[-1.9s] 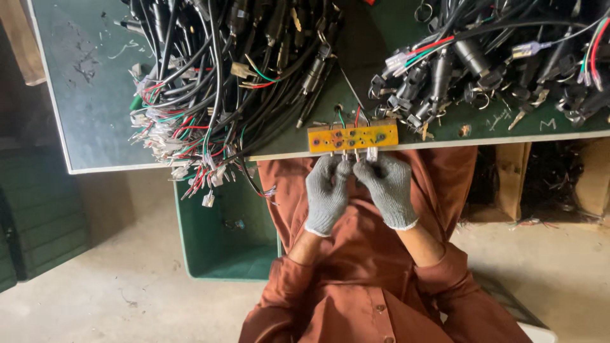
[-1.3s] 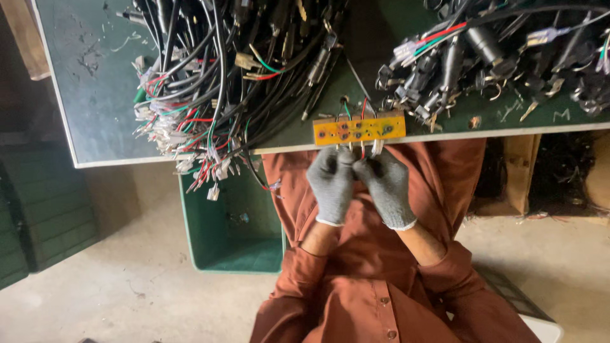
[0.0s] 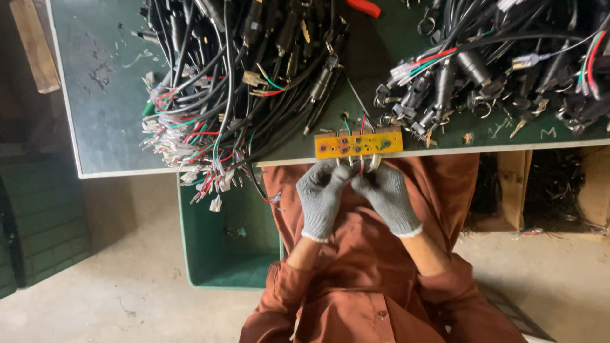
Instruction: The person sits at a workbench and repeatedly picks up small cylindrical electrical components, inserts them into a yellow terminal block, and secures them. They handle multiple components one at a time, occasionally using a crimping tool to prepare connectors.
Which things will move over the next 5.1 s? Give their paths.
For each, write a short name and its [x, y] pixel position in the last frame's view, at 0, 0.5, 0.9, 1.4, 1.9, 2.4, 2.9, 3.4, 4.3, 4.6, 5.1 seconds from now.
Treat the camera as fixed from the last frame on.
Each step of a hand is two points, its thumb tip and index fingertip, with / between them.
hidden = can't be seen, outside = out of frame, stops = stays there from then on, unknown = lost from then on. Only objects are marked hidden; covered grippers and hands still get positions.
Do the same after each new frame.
black key ignition switch with cable: [353, 185] [396, 169] [370, 212] [349, 200] [352, 197] [357, 196] [246, 66] [253, 64] stops
black key ignition switch with cable: [500, 36] [500, 36] [500, 36] [500, 36] [500, 36] [500, 36] [500, 36] [415, 150] [372, 181] [369, 179] [364, 179]
left hand: [347, 170]/[344, 172] [348, 167]/[346, 172] [356, 202]/[347, 184] [364, 200]/[361, 201] [365, 192]/[367, 191] [372, 195]/[370, 191] [254, 100]/[245, 68] [354, 194]/[347, 158] [361, 171]/[357, 175] [364, 169]/[360, 177] [354, 167]/[342, 180]
right hand: [356, 180]/[355, 171] [428, 181]/[427, 168] [381, 225]/[380, 224] [390, 205]/[389, 198] [409, 200]/[404, 199] [384, 203]/[390, 199] [469, 116]/[498, 83] [436, 168]/[438, 147] [385, 175]/[382, 171] [379, 167]/[379, 162] [378, 160]/[376, 162]

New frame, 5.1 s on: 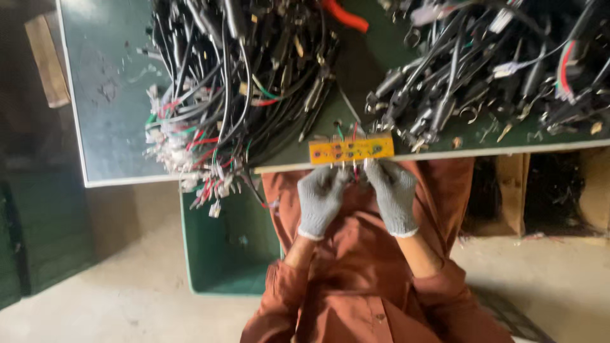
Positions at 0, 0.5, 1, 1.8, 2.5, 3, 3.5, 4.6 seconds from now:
black key ignition switch with cable: [356, 183] [353, 184] [394, 176] [349, 211] [354, 206] [366, 210] [230, 90] [227, 76]
black key ignition switch with cable: hidden hidden hidden hidden hidden hidden [450, 84] [367, 186]
left hand: [346, 172]/[336, 184] [336, 169]/[334, 175] [344, 173]/[340, 170] [349, 210]/[345, 210] [362, 209]/[355, 207] [365, 215]/[361, 203] [261, 123]/[249, 93] [355, 177]/[354, 179]
right hand: [369, 164]/[368, 167] [370, 168]/[368, 174] [413, 182]/[415, 175] [397, 218]/[393, 214] [372, 219]/[371, 204] [376, 219]/[379, 211] [434, 119]/[448, 100] [380, 179]/[374, 175]

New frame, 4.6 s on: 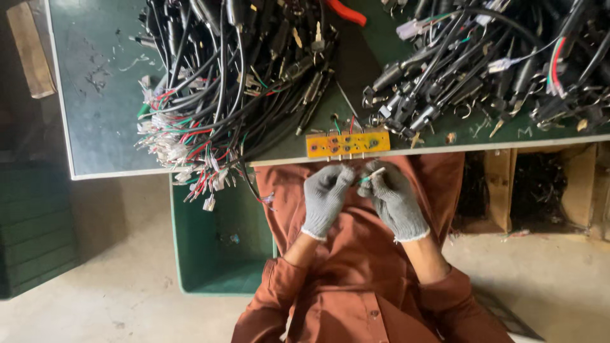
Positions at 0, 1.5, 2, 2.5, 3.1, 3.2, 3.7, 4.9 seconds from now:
black key ignition switch with cable: [362, 181] [353, 176] [346, 172] [345, 174] [337, 177] [338, 178] [341, 174] [346, 175]
left hand: [351, 172]/[350, 174] [342, 173]/[341, 165] [343, 161]/[337, 171] [345, 157]/[345, 160] [332, 152]/[331, 161] [331, 150]/[330, 156] [334, 147]/[334, 151] [338, 147]/[335, 154]
right hand: [375, 174]/[369, 170] [366, 177]/[368, 166] [348, 164]/[346, 157] [345, 159]/[340, 150] [326, 160]/[324, 160] [325, 161]/[323, 160] [328, 176]/[328, 157] [324, 169]/[330, 158]

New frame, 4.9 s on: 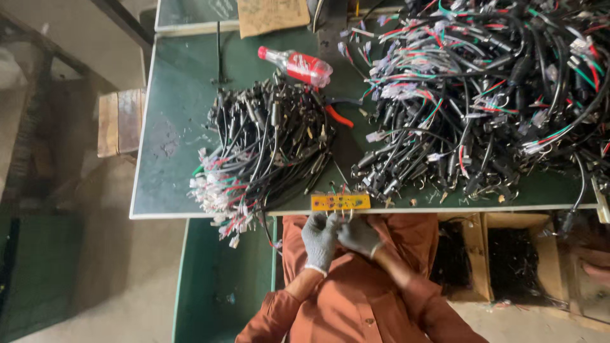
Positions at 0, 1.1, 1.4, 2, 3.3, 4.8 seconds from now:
black key ignition switch with cable: [341, 229] [368, 230] [373, 235] [340, 256] [359, 258] [291, 170]
left hand: [335, 207]/[334, 212] [335, 205]/[332, 217] [335, 206]/[334, 213] [348, 253]/[348, 251] [361, 283]/[359, 250] [351, 231]/[351, 225]
right hand: [325, 224]/[330, 216] [379, 240]/[381, 232] [399, 254]/[394, 249] [365, 268]/[362, 259] [382, 256]/[381, 255] [363, 223]/[359, 226]

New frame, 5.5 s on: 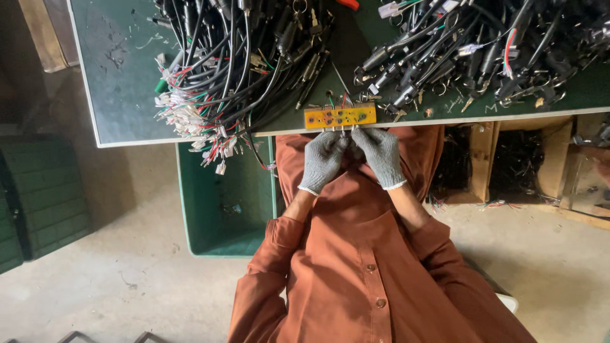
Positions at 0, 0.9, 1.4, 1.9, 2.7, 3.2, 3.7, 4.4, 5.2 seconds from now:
black key ignition switch with cable: [349, 151] [352, 151] [350, 151] [346, 152] [344, 151] [347, 152] [336, 152] [334, 152] [366, 138]
left hand: [350, 132]/[346, 132] [349, 133]/[345, 133] [346, 130]/[344, 134] [338, 124]/[340, 129] [342, 130]/[339, 131] [337, 125]/[335, 125] [325, 126]/[326, 126] [332, 124]/[333, 131] [337, 123]/[332, 130]
right hand: [353, 129]/[353, 127] [350, 131]/[349, 127] [350, 126]/[349, 123] [341, 132]/[339, 133] [339, 128]/[340, 122] [337, 129]/[337, 126] [327, 133]/[328, 130] [332, 130]/[330, 128] [379, 137]/[379, 126]

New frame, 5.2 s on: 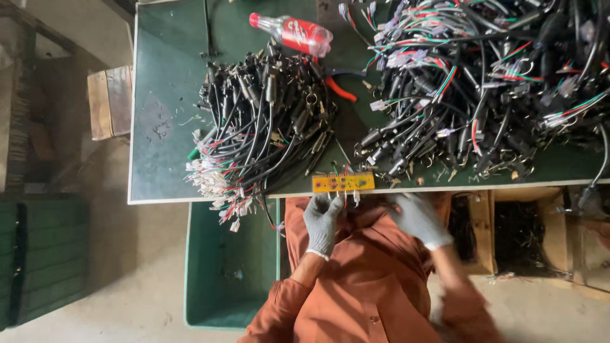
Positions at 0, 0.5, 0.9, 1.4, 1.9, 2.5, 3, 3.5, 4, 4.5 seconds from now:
black key ignition switch with cable: [367, 205] [343, 249] [344, 245] [342, 232] [346, 226] [345, 229] [315, 230] [259, 140] [259, 149] [259, 149]
black key ignition switch with cable: hidden hidden hidden hidden hidden hidden [420, 166] [380, 191] [360, 210] [352, 215]
left hand: [341, 191]/[336, 197] [342, 192]/[336, 196] [344, 213]/[338, 200] [357, 239]/[358, 230] [352, 226]/[359, 222] [355, 232]/[354, 228] [319, 219]/[323, 190] [309, 164]/[293, 144] [360, 212]/[361, 198] [352, 196]/[349, 201]
right hand: [379, 205]/[378, 195] [360, 262]/[366, 257] [364, 267]/[369, 263] [364, 248]/[369, 247] [371, 224]/[367, 214] [361, 239]/[365, 234] [421, 188]/[416, 180] [377, 200]/[380, 200] [359, 209]/[356, 202] [357, 199]/[354, 201]

